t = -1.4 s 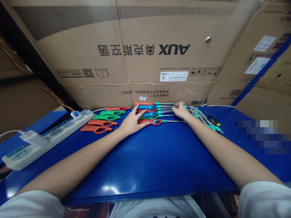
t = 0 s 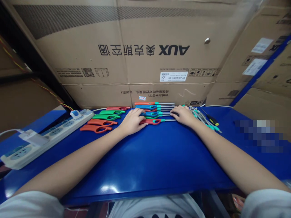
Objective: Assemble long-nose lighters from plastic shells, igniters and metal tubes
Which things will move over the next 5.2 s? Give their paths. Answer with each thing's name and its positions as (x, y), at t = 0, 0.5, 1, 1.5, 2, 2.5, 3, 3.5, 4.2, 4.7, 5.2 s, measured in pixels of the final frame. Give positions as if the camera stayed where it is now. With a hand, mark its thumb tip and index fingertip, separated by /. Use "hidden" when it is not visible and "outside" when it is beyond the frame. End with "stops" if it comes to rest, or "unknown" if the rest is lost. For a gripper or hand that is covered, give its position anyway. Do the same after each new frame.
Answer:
red plastic lighter shell half: (95, 129) (95, 129) (95, 129) (95, 129) (100, 126) (171, 153) (156, 144) (157, 139) (165, 150) (162, 149) (160, 148)
red plastic lighter shell half: (95, 128) (95, 128) (95, 128) (95, 128) (100, 125) (172, 151) (157, 142) (157, 136) (157, 135) (152, 133) (152, 133)
left hand: (148, 124)/(146, 122) (147, 124)/(144, 122) (148, 124)/(147, 119) (110, 124)/(109, 123) (96, 126)/(103, 124) (168, 156)/(175, 147) (152, 150)/(152, 133) (150, 143)/(152, 136) (150, 138)/(151, 134) (153, 153)/(154, 148) (153, 151)/(154, 147)
right hand: (171, 114)/(170, 115) (170, 115)/(170, 115) (171, 115)/(169, 113) (170, 121)/(168, 122) (168, 124)/(166, 124) (165, 131)/(161, 131) (171, 146)/(170, 145) (167, 134)/(169, 135) (170, 129)/(173, 132) (201, 119)/(203, 118) (197, 118)/(201, 119)

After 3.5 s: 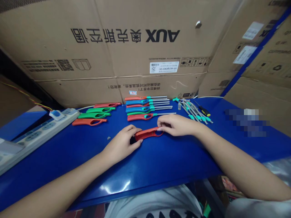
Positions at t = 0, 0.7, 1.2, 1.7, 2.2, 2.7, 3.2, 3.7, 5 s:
red plastic lighter shell half: (149, 134) (158, 146) (154, 144) (153, 144) (142, 138) stops
red plastic lighter shell half: (148, 131) (149, 130) (142, 129) stops
metal tube with wired igniter: hidden hidden hidden (193, 109) (193, 100) (164, 112) (158, 122) (158, 127) (160, 138)
left hand: (141, 139)/(144, 132) (142, 135)/(142, 131) (145, 150)/(146, 145) (146, 148)/(147, 143) (133, 142)/(136, 139) (142, 133)/(139, 117) (142, 135)/(143, 119) (139, 133)/(141, 121) (138, 136)/(141, 136)
right hand: (159, 129)/(162, 130) (162, 124)/(165, 127) (194, 111)/(195, 110) (190, 110)/(193, 111) (193, 104)/(195, 102) (167, 118)/(172, 117) (162, 126)/(165, 125) (161, 131)/(165, 130) (165, 140)/(168, 139)

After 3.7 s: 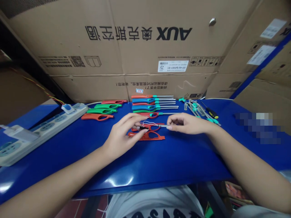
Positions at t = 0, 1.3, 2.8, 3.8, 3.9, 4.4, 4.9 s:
metal tube with wired igniter: (164, 126) (165, 137) (159, 136) stops
left hand: (145, 130)/(148, 119) (144, 133)/(146, 134) (144, 134)/(144, 136) (142, 134)/(143, 136) (141, 134)/(143, 136) (140, 135)/(143, 136) (139, 136)/(142, 137)
right hand: (167, 130)/(170, 130) (170, 139)/(173, 139) (161, 136)/(159, 135) (158, 140)/(160, 136) (157, 138)/(161, 136) (158, 139)/(156, 138) (157, 139)/(158, 137)

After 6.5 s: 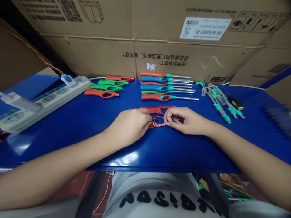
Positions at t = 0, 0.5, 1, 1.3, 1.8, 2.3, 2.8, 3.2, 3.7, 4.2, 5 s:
red plastic lighter shell half: (154, 124) (154, 124) (155, 124) (154, 125) (155, 124) (155, 125) (158, 125) (160, 125) stops
left hand: (148, 122)/(149, 125) (148, 124)/(146, 128) (150, 131)/(149, 125) (145, 129)/(152, 127) (143, 130)/(149, 125) (153, 128)/(159, 118) (153, 130)/(161, 124) (154, 130)/(164, 128) (152, 130)/(161, 127) stops
right hand: (168, 124)/(168, 124) (169, 125)/(168, 125) (170, 125)/(168, 125) (170, 126)/(168, 126) (170, 126)/(168, 126) (166, 122)/(165, 123) (170, 123)/(169, 124) (174, 124)/(171, 125) (174, 126)/(169, 125) (173, 127)/(167, 126) (172, 127)/(168, 124)

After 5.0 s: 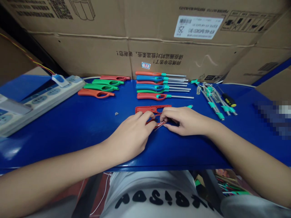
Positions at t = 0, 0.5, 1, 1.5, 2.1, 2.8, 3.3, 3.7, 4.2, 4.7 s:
left hand: (149, 129)/(156, 127) (149, 129)/(157, 127) (149, 130)/(157, 126) (149, 130)/(157, 126) (149, 130)/(157, 126) (149, 131)/(160, 125) stops

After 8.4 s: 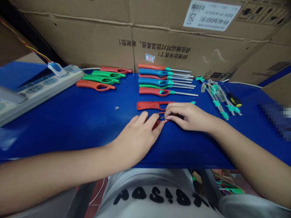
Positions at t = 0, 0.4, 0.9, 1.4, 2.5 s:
right hand: (168, 117)/(166, 120) (168, 117)/(167, 120) (169, 118)/(167, 121) (171, 116)/(169, 119) (173, 120)/(168, 121)

